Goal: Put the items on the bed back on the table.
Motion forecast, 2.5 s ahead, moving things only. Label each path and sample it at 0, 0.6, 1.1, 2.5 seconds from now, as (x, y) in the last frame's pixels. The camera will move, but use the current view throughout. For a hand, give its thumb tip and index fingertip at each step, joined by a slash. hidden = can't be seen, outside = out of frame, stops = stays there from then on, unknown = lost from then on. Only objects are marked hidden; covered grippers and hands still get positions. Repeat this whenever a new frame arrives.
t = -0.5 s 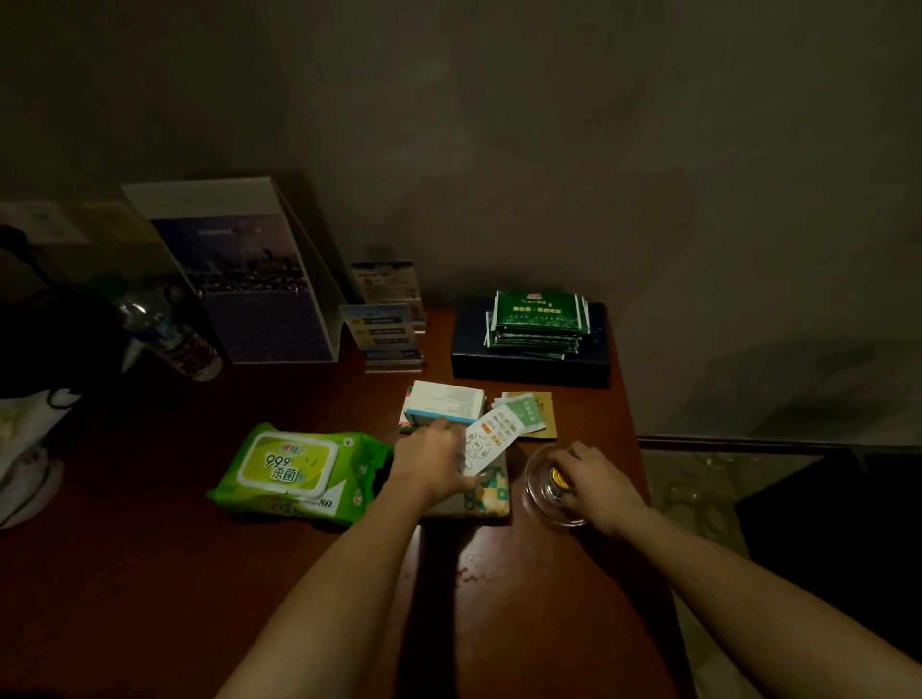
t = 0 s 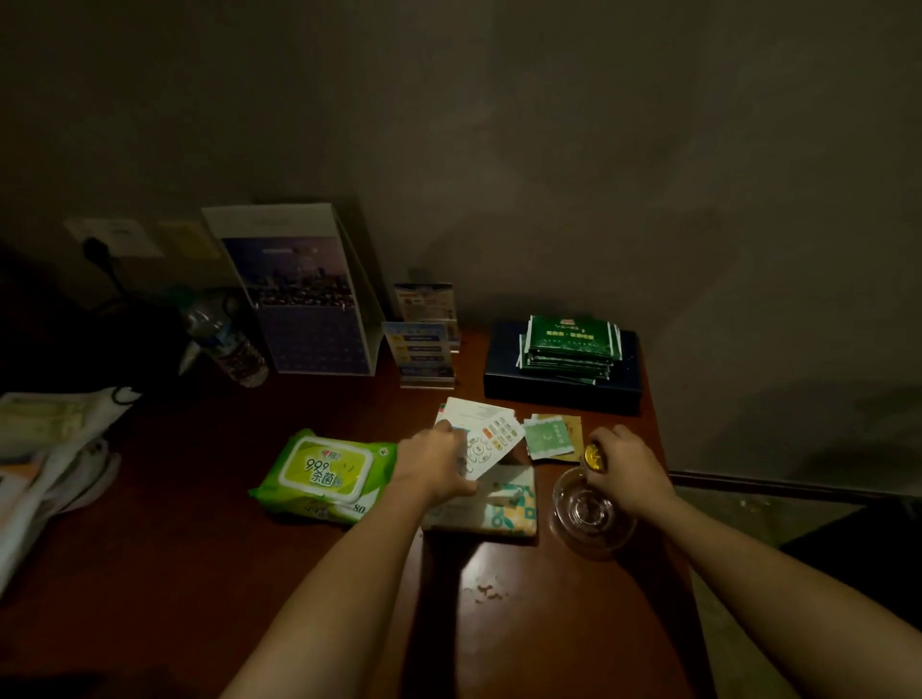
white remote control: (487, 440) (496, 416) (492, 409) (392, 416)
small jar with yellow lid: (594, 457) (606, 437) (603, 435) (563, 422)
left hand: (478, 479)/(462, 439) (489, 447)/(473, 410) (485, 440)/(471, 400) (365, 435)/(382, 403)
right hand: (580, 467)/(587, 437) (598, 444)/(602, 423) (587, 443)/(598, 408) (434, 410)/(456, 380)

